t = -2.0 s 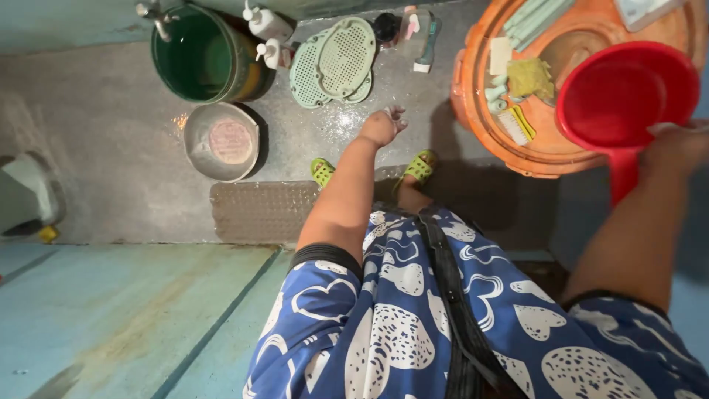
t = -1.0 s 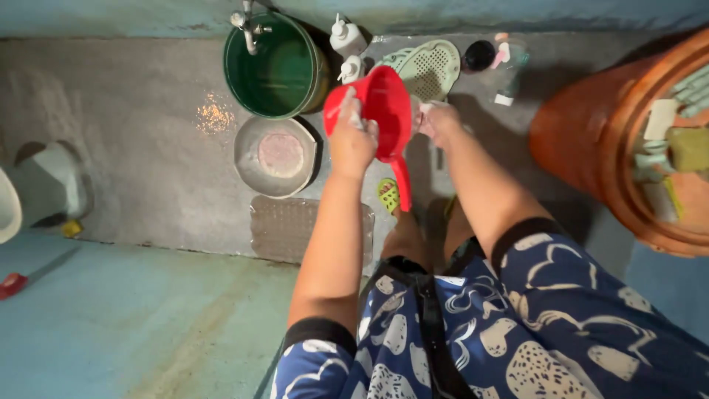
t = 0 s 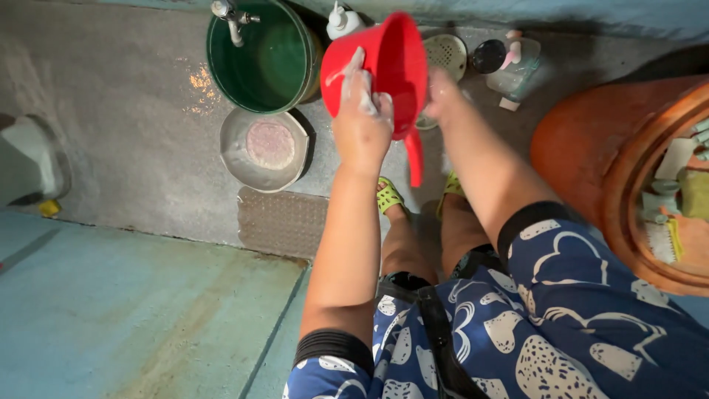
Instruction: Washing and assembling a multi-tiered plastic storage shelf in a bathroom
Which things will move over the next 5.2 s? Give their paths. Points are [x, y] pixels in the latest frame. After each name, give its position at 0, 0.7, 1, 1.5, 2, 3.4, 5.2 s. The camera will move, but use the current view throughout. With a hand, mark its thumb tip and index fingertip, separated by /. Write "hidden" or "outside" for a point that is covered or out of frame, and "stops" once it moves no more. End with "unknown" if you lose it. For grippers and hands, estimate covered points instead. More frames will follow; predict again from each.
red plastic water dipper: [379, 78] [395, 83] [444, 78] [442, 63] [442, 71] [522, 57] outside
mint oval perforated shelf tray: [445, 58] [445, 58] [445, 58] [445, 58] [445, 58] [408, 103] [545, 171]
left hand: [375, 98]/[374, 84] [368, 103]/[365, 110] [405, 102]/[406, 101] [422, 70]/[421, 65] [402, 92]/[392, 81] [370, 139]/[354, 125] [448, 202]/[431, 177]
right hand: [411, 70]/[410, 77] [429, 115]/[436, 117] [468, 141]/[486, 125] [468, 143]/[486, 126] [468, 118]/[472, 115] [491, 127]/[508, 112] [623, 208]/[637, 194]

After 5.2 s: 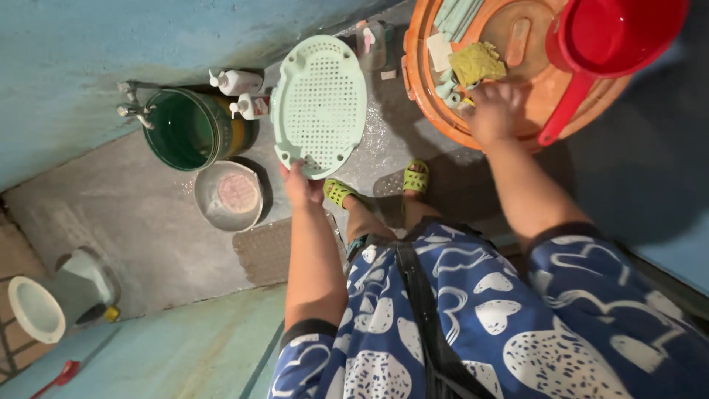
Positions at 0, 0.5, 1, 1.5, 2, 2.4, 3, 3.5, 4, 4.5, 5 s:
mint oval perforated shelf tray: [320, 106] [329, 98] [347, 52] [342, 52] [337, 53] [342, 65] [337, 85] [338, 73] [330, 87] [321, 80] [322, 53]
short mint plastic shelf foot: hidden [465, 94] [386, 113] [378, 109] [381, 110] [375, 127] [368, 145] [361, 154] hidden hidden hidden
short mint plastic shelf foot: hidden hidden hidden hidden hidden hidden hidden [414, 52] [384, 42] [383, 67] [382, 87]
left hand: [304, 164]/[289, 152] [312, 156]/[301, 154] [333, 124]/[338, 124] [333, 127]/[314, 117] [327, 123]/[304, 114] [333, 130]/[301, 122] [325, 153]/[303, 147] [325, 152]/[308, 134] [310, 160]/[294, 134] [289, 148]/[272, 119] [270, 132]/[259, 130]
right hand: [465, 107]/[471, 91] [455, 99]/[468, 86] [381, 125]/[381, 102] [374, 122]/[378, 100] [378, 110]/[378, 100] [361, 113]/[377, 108] [430, 99]/[424, 92] [414, 32]/[422, 20] [380, 14]/[395, 27] [363, 38]/[374, 35] [366, 37]/[374, 34]

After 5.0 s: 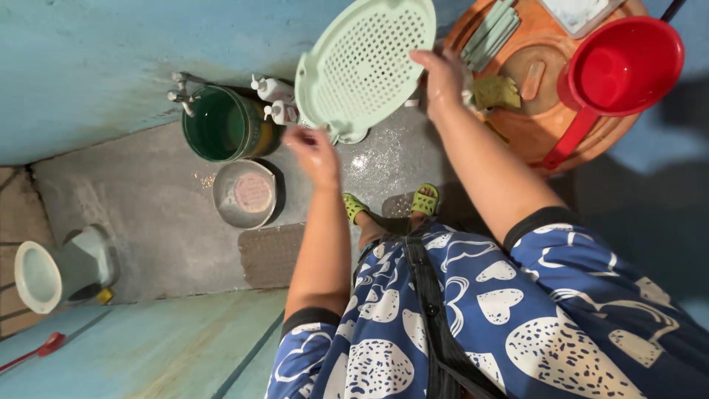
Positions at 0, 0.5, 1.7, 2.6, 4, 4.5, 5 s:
mint oval perforated shelf tray: [368, 64] [359, 96] [362, 78] [355, 80] [369, 60] [363, 66] [378, 52]
short mint plastic shelf foot: [413, 106] [409, 123] hidden hidden hidden hidden hidden
short mint plastic shelf foot: hidden hidden hidden hidden [500, 101] [506, 96] [511, 90]
left hand: [307, 131]/[296, 129] [385, 122]/[383, 125] [363, 125]/[369, 122] [353, 131]/[359, 127] [377, 122]/[371, 120] [368, 130]/[366, 127] [366, 128]/[370, 121]
right hand: [408, 56]/[415, 55] [415, 101]/[421, 101] [434, 64]/[431, 59] [431, 62]/[401, 74] [437, 110]/[437, 93] [490, 109]/[505, 85] [509, 73]/[515, 76]

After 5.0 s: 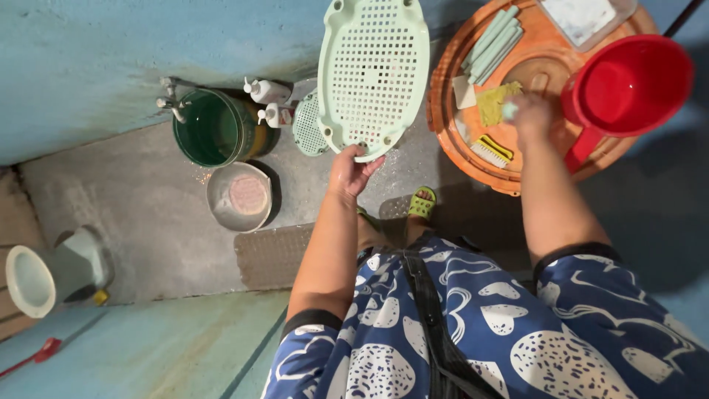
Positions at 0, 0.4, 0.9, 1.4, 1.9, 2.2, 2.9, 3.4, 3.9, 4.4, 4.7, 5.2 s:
mint oval perforated shelf tray: [373, 73] [379, 64] [375, 65] [372, 78] [372, 87] [373, 90] [377, 96] [365, 98] [356, 110] [360, 85] [375, 51] [352, 42]
short mint plastic shelf foot: hidden [395, 138] [380, 159] [377, 166] hidden hidden hidden hidden hidden hidden hidden hidden
short mint plastic shelf foot: [508, 111] [462, 75] [450, 50] [456, 53] [444, 53] hidden hidden hidden hidden hidden hidden hidden
mint plastic shelf rod: hidden hidden hidden hidden hidden hidden hidden hidden hidden [506, 41] [380, 83] [353, 95]
left hand: [361, 151]/[365, 141] [360, 147]/[370, 133] [352, 156]/[365, 140] [346, 164]/[356, 146] [342, 168]/[348, 156] [338, 168]/[341, 157] [326, 156]/[326, 144] [325, 146]/[325, 144] [302, 134]/[309, 141] [303, 96]/[312, 106] [304, 73]/[325, 70] [297, 55]/[300, 58]
right hand: [507, 91]/[512, 94] [461, 65]/[465, 58] [441, 54]/[449, 25] [459, 38]/[455, 28] [452, 42]/[446, 37] [443, 55]/[432, 46] [425, 82]/[442, 69] [420, 72]/[440, 77] [485, 61]/[514, 50] [484, 47]/[494, 44] [372, 93]/[377, 77] [337, 103]/[336, 89]

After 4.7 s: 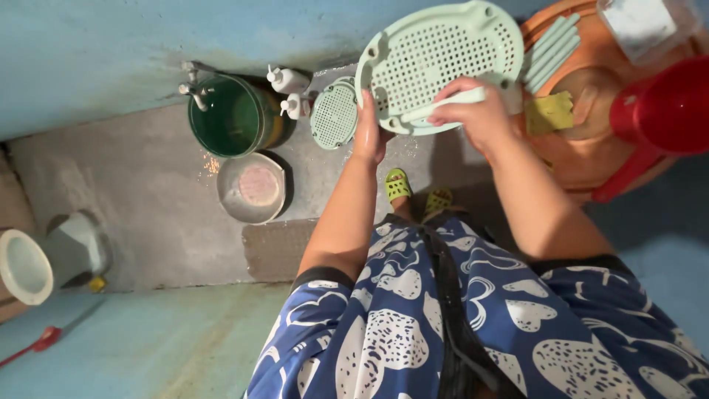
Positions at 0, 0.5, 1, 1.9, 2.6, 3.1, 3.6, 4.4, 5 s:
mint oval perforated shelf tray: [439, 69] [424, 62] [417, 63] [437, 84] [430, 105] [425, 105] [416, 111] [413, 98] [402, 111]
short mint plastic shelf foot: hidden [353, 47] [353, 55] [374, 71] [373, 68] [366, 78] hidden hidden [334, 80]
mint plastic shelf rod: [445, 104] [415, 114] [408, 108] [422, 137] [433, 152] [426, 142] [395, 158] [384, 161] [384, 178]
mint plastic shelf rod: hidden hidden hidden [522, 32] [404, 59] [416, 58] [360, 100] [365, 78] [388, 88]
mint plastic shelf rod: hidden hidden hidden hidden hidden hidden [519, 68] [477, 44] [475, 53]
left hand: [366, 88]/[379, 82] [370, 74]/[360, 70] [373, 69]/[358, 74] [387, 111]/[366, 92] [388, 129]/[375, 82] [383, 131]/[369, 87] [368, 142]/[350, 119] [352, 135]/[337, 104] [343, 147]/[330, 105]
right hand: [435, 113]/[444, 98] [396, 120]/[399, 107] [414, 119]/[419, 94] [535, 44]/[525, 29] [420, 69]/[409, 59] [494, 13]/[481, 11] [529, 79]/[517, 73] [486, 49]/[496, 44] [477, 59]/[475, 41]

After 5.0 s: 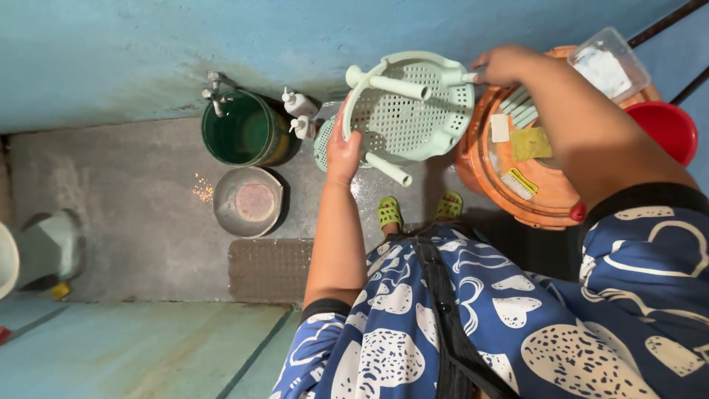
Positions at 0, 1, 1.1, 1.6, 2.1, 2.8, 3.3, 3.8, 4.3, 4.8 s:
mint oval perforated shelf tray: [410, 109] [372, 64] [371, 74] [357, 85] [355, 88] [371, 91] [382, 136] [392, 128] [397, 114] [357, 106]
mint plastic shelf rod: [389, 168] [318, 15] [317, 26] [314, 45] [310, 49] [342, 48] [343, 93] [349, 85] [359, 50] [321, 46]
mint plastic shelf rod: [400, 88] hidden hidden hidden hidden [388, 44] [383, 83] [395, 65] [419, 40] [381, 35]
mint plastic shelf rod: [472, 78] [452, 119] [452, 131] [393, 116] [375, 129] [384, 147] [390, 157] [395, 163] [379, 156] [308, 137]
mint plastic shelf rod: hidden hidden hidden hidden hidden hidden hidden [501, 108] [452, 102] [411, 130]
left hand: [355, 135]/[348, 98] [379, 126]/[357, 103] [367, 118]/[347, 106] [357, 127]/[348, 113] [352, 126]/[354, 120] [365, 131]/[371, 133] [374, 162]/[377, 158] [381, 163]/[386, 160] [376, 151]/[381, 153] [333, 163]/[317, 155]
right hand: [474, 81]/[472, 69] [419, 92]/[429, 86] [415, 98]/[425, 92] [399, 127]/[379, 104] [392, 126]/[373, 130] [379, 137]/[392, 123] [530, 108]/[513, 98] [513, 88]/[513, 89] [435, 116]/[443, 105] [384, 129]/[391, 120]

